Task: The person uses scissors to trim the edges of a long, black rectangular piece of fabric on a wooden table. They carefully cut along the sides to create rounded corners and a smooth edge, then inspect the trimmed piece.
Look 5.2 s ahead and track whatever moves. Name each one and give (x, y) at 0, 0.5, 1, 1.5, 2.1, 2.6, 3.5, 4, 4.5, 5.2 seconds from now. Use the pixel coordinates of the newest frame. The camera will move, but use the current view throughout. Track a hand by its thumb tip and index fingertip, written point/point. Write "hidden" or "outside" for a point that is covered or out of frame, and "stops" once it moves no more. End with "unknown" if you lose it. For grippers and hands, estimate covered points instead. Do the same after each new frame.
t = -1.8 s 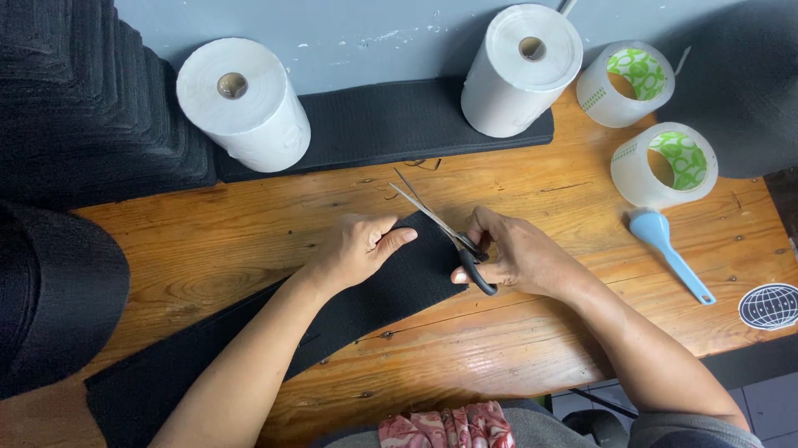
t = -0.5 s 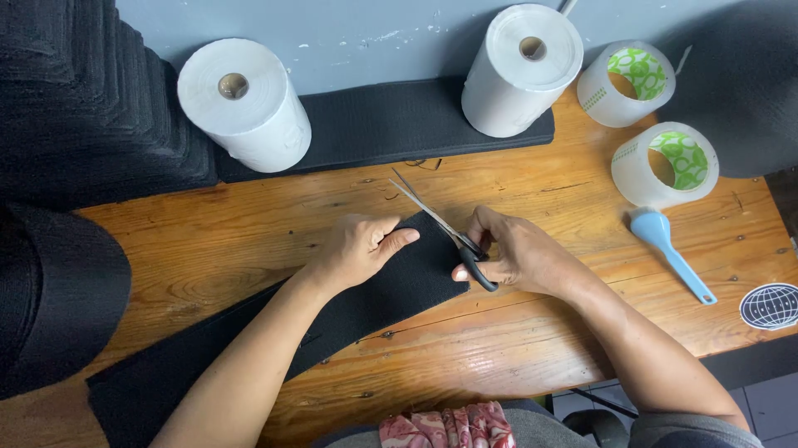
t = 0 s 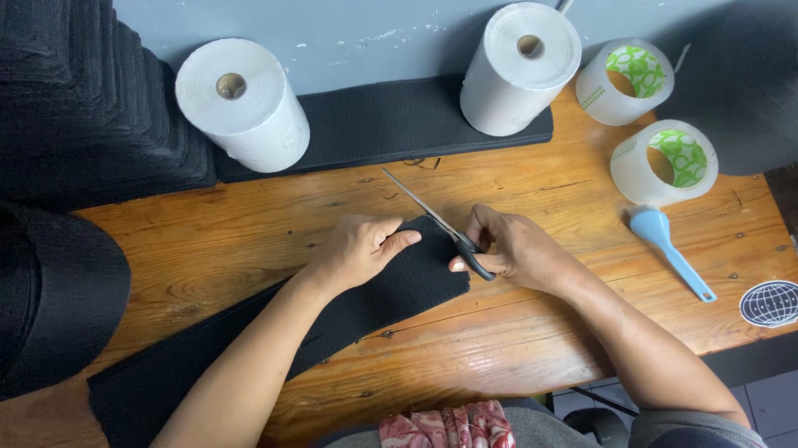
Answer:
black-handled scissors: (454, 234) (483, 217) (465, 227) stops
right hand: (452, 269)/(474, 247) (483, 258)/(501, 225) (474, 269)/(487, 229) (470, 267)/(482, 229) (469, 262)/(480, 227) (469, 265)/(480, 227) (475, 261)/(484, 226) (478, 258)/(488, 232) (478, 264)/(488, 224) (473, 266)/(483, 226)

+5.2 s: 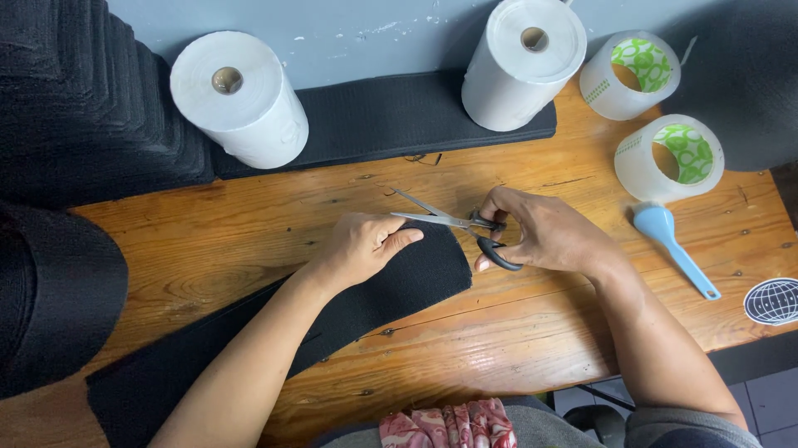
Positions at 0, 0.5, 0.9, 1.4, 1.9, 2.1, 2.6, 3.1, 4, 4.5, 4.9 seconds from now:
black-handled scissors: (465, 224) (462, 223) (462, 224) (462, 224) (480, 218) (471, 224) (467, 225) (464, 225) (464, 224) (464, 225) (481, 211)

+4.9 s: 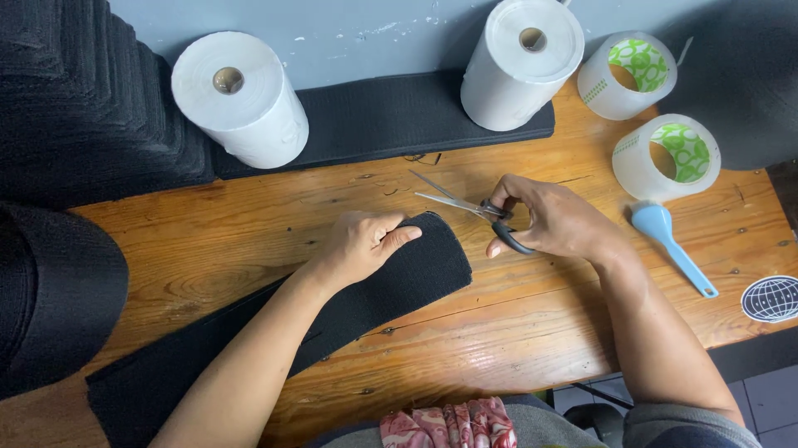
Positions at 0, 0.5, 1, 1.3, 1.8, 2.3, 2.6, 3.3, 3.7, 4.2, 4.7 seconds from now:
black-handled scissors: (480, 210) (515, 168) (484, 187) stops
long black fabric strip: (318, 324) (316, 323) (310, 322) (310, 317) (311, 318) (299, 314) stops
left hand: (416, 229)/(382, 244) (409, 222)/(379, 238) (396, 210)/(367, 229) (392, 193)/(366, 213) (384, 203)/(372, 214) (367, 201)/(337, 235) (368, 203)/(337, 232) (363, 197)/(333, 235) (374, 206)/(347, 229) (374, 208)/(370, 207) (360, 199)/(356, 198)
right hand: (481, 253)/(495, 212) (517, 207)/(538, 181) (476, 221)/(494, 201) (501, 227)/(512, 200) (517, 223)/(516, 204) (432, 241)/(421, 239) (430, 239)/(431, 251) (432, 240)/(430, 252) (434, 237)/(427, 245) (421, 236)/(425, 254) (517, 214)/(522, 190)

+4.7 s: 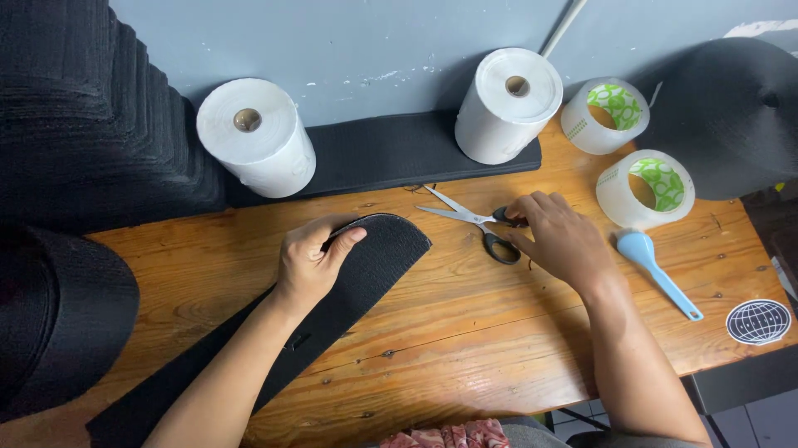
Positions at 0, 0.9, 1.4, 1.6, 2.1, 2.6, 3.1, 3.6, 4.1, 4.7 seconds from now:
black-handled scissors: (479, 220) (469, 234) (441, 248) (433, 263) (428, 261) stops
long black fabric strip: (303, 333) (293, 332) (284, 328) stops
left hand: (363, 226)/(359, 225) (341, 219)/(341, 216) (332, 211)/(333, 206) (328, 208)/(326, 206) (339, 216)/(339, 213) stops
right hand: (508, 240)/(512, 218) (493, 256)/(501, 238) (438, 285)/(442, 262) (423, 298)/(438, 272) (423, 301)/(441, 275) (423, 288)/(435, 279) stops

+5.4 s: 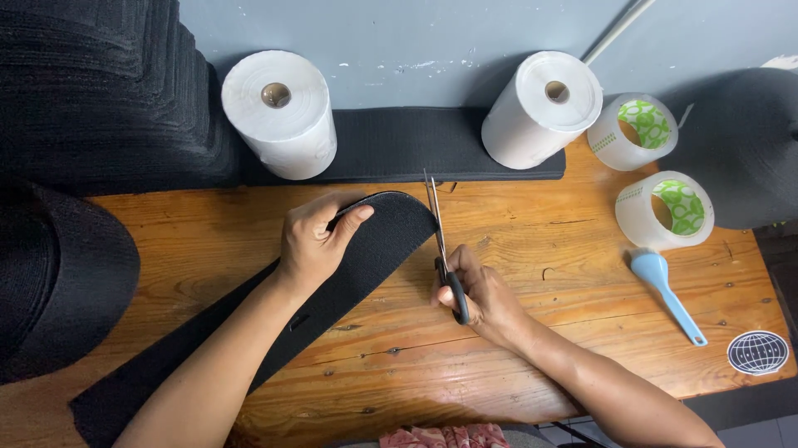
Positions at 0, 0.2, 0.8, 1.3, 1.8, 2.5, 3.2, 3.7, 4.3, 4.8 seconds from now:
black-handled scissors: (445, 260) (445, 260) (445, 260) (446, 261) (447, 264) (454, 264) (450, 263) (449, 263) (452, 259) (562, 217)
right hand: (432, 289)/(443, 282) (432, 289)/(444, 281) (434, 289)/(447, 281) (434, 290)/(450, 282) (436, 290)/(449, 290) (452, 298)/(454, 291) (446, 294)/(451, 285) (436, 297)/(449, 288) (439, 291)/(457, 286) (578, 243)/(598, 221)

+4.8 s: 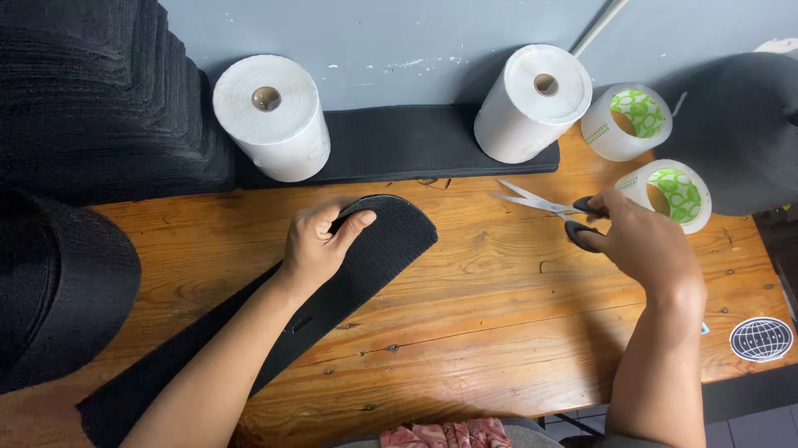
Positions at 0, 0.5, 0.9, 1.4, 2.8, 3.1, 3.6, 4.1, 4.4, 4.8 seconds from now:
long black fabric strip: (299, 319) (327, 335) (329, 337) (344, 323) (423, 226) (431, 239) (425, 242) (402, 239) (397, 229) (393, 230)
left hand: (368, 215)/(367, 211) (408, 240)/(396, 242) (431, 240)/(421, 213) (418, 241)/(395, 244) (266, 225)/(235, 192) (282, 250)/(251, 247) (275, 254)/(269, 262) (233, 253)/(229, 246) (229, 246)/(223, 251) (220, 237)/(199, 261)
right hand: (575, 235)/(595, 212) (464, 252)/(452, 224) (465, 240)/(465, 248) (488, 227)/(495, 237) (529, 240)/(528, 235) (523, 238)/(525, 240) (514, 237)/(518, 235) (535, 230)/(542, 224) (561, 197)/(566, 200) (564, 205)/(565, 200)

